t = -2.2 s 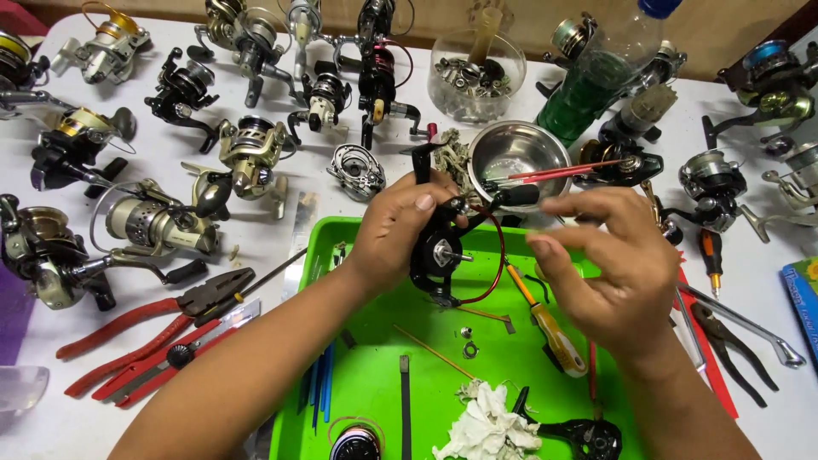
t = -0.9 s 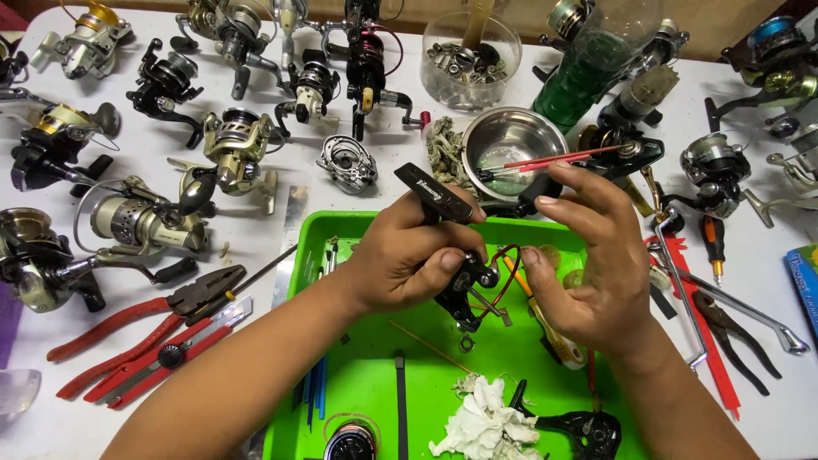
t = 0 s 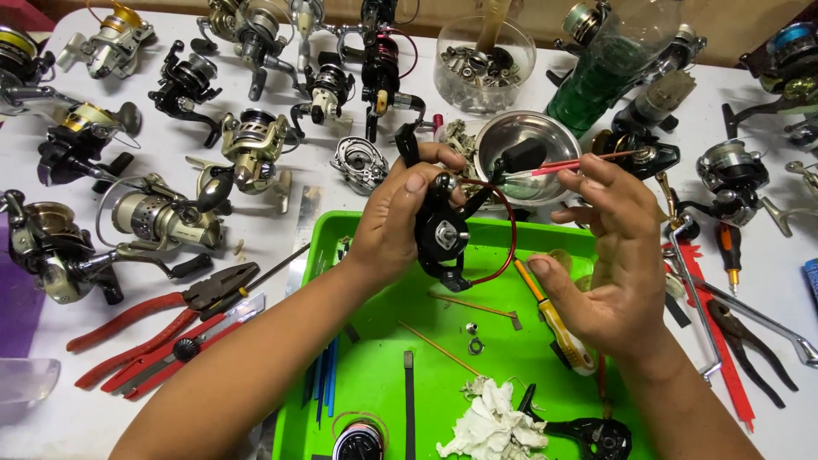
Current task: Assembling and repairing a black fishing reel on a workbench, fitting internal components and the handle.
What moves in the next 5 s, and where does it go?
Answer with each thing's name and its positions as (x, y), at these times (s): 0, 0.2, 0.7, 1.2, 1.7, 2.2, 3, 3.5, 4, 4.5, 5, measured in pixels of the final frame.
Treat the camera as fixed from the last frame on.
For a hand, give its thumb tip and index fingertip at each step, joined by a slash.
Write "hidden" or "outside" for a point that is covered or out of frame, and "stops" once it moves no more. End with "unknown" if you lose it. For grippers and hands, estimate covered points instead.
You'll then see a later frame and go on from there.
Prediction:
black fishing reel with red bail: (444, 224) (440, 217) (440, 216) (443, 209) (452, 208) (456, 209) (460, 208) (489, 226) (503, 237) (516, 228) (544, 208)
left hand: (416, 178)/(461, 200) (413, 171)/(455, 186) (411, 166)/(457, 188) (418, 165)/(457, 181) (444, 181)/(465, 185) (447, 180)/(468, 183) (444, 186)/(470, 178) (475, 235)/(488, 190) (487, 252)/(502, 212) (498, 257)/(508, 197) (485, 230)/(454, 165)
right hand: (541, 258)/(589, 190) (531, 262)/(564, 205) (507, 275)/(530, 220) (499, 279)/(516, 221) (496, 273)/(502, 216) (496, 266)/(498, 209) (498, 268)/(553, 164) (473, 278)/(498, 187) (486, 263)/(496, 211) (499, 260)/(513, 198) (518, 237)/(548, 186)

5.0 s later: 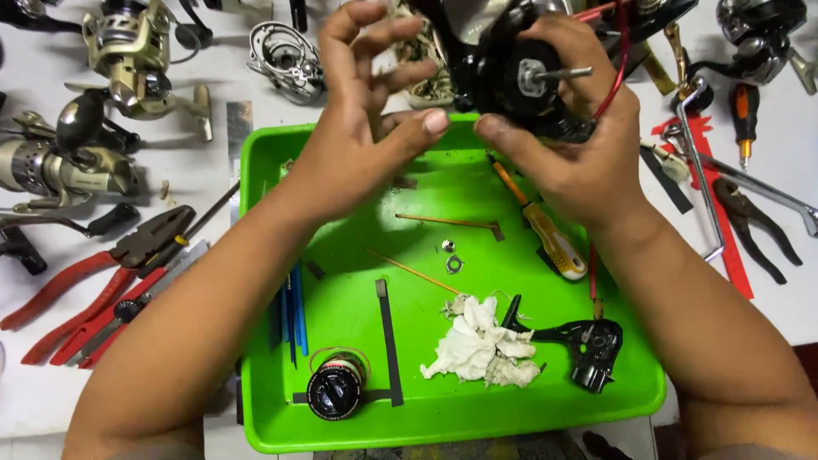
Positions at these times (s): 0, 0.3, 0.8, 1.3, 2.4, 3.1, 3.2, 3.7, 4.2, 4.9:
black fishing reel with red bail: (518, 74) (478, 121) (402, 145) (347, 173) (308, 146) (307, 147) (308, 148) (310, 149) (313, 151) (299, 144)
small silver nut: (447, 245) (447, 245) (447, 245) (447, 245) (447, 245) (442, 242) (443, 242) (444, 243) (443, 242) (405, 218)
small metal ring washer: (454, 264) (454, 264) (454, 264) (454, 264) hidden (449, 240) (450, 240) hidden hidden hidden
left hand: (439, 118)/(388, 26) (450, 147)/(456, 44) (397, 169)/(373, 18) (321, 148)/(322, 87) (275, 117)/(270, 67) (272, 117)/(269, 64) (273, 117)/(269, 65) (275, 119)/(271, 64) (274, 119)/(271, 67) (258, 116)/(258, 68)
right hand: (486, 122)/(522, 40) (454, 166)/(471, 77) (404, 205)/(386, 73) (476, 238)/(465, 221) (458, 258)/(461, 259) (457, 241)/(463, 234) (456, 242)/(465, 234) (459, 240)/(465, 235) (454, 239)/(448, 230) (364, 277)/(393, 279)

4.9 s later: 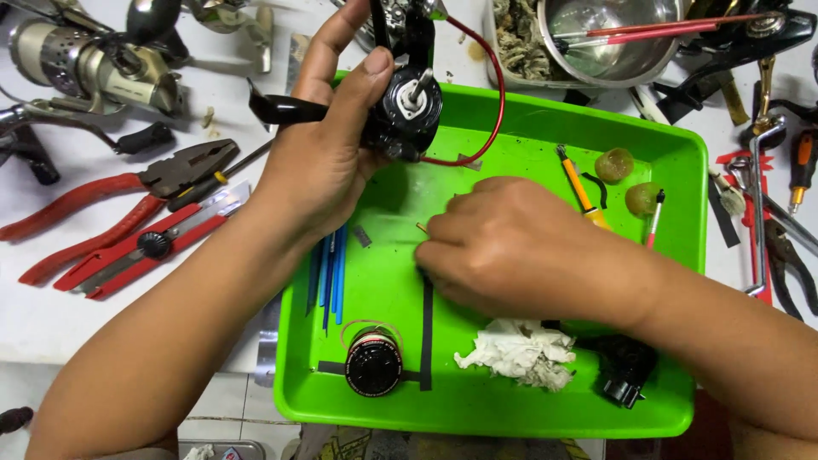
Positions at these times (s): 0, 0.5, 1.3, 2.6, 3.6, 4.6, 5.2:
black fishing reel with red bail: (404, 100) (370, 67) (352, 61) (352, 63) (350, 67) (352, 62) (411, 98)
small silver nut: (476, 202) (455, 176) (457, 135) stops
left hand: (384, 57)/(372, 2) (329, 34)/outside (302, 25)/outside (305, 21)/outside (301, 25)/outside (299, 24)/outside (393, 60)/(380, 8)
right hand: (431, 258)/(465, 265) (460, 182)/(465, 172) (469, 133)/(484, 120) (491, 229)/(486, 228) (497, 233)/(512, 229) (481, 112)/(484, 114) (598, 160)/(580, 122)

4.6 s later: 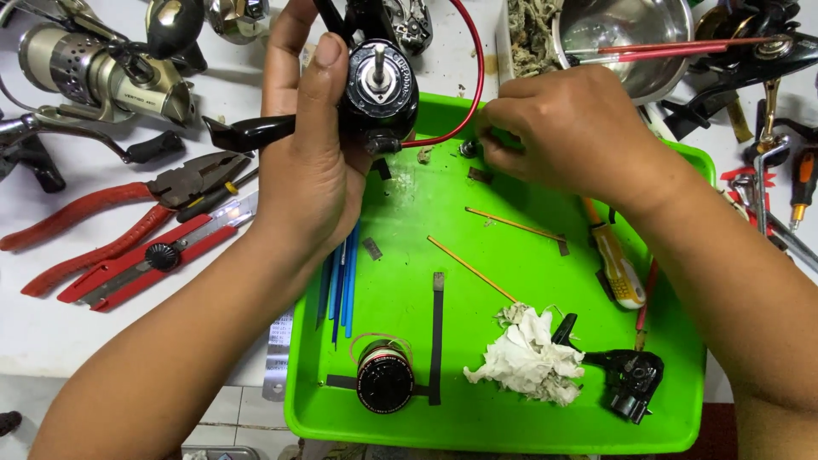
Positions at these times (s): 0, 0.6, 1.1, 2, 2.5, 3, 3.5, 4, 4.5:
black fishing reel with red bail: (376, 82) (433, 118) (547, 102) (529, 119) (521, 121) (533, 114) (528, 108) (524, 103) (518, 95)
yellow-handled screwdriver: (610, 252) (610, 252) (610, 252) (610, 252) (608, 239) (743, 246) (692, 240) (691, 233) (686, 201)
left hand: (329, 47)/outside (421, 84)/(404, 28) (571, 76)/(541, 18) (541, 113)/(521, 15) (542, 114)/(521, 21) (562, 140)/(532, 16) (558, 134)/outside (554, 122)/outside (544, 116)/(504, 3)
right hand: (495, 129)/(498, 131) (618, 184)/(602, 146) (795, 242)/(807, 198) (664, 281)/(673, 261) (622, 266)/(638, 259) (756, 271)/(753, 243) (692, 256)/(695, 229) (697, 250)/(699, 221) (691, 215)/(690, 195)

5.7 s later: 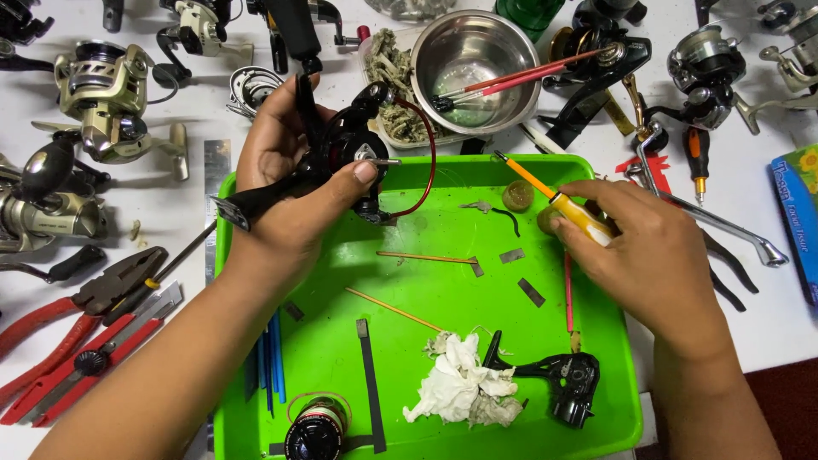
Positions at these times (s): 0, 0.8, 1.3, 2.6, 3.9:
black fishing reel with red bail: (350, 151) (349, 149) (349, 148) (346, 144) (349, 170)
yellow-handled screwdriver: (566, 206) (575, 226) (570, 238) (565, 256) (566, 263)
left hand: (367, 164)/(310, 79) (365, 164)/(310, 77) (364, 162)/(308, 76) (364, 160)/(305, 77) (377, 193)/(328, 85)
right hand: (556, 223)/(568, 191) (572, 236)/(573, 212) (568, 251)/(570, 224) (560, 274)/(568, 247) (559, 285)/(556, 241)

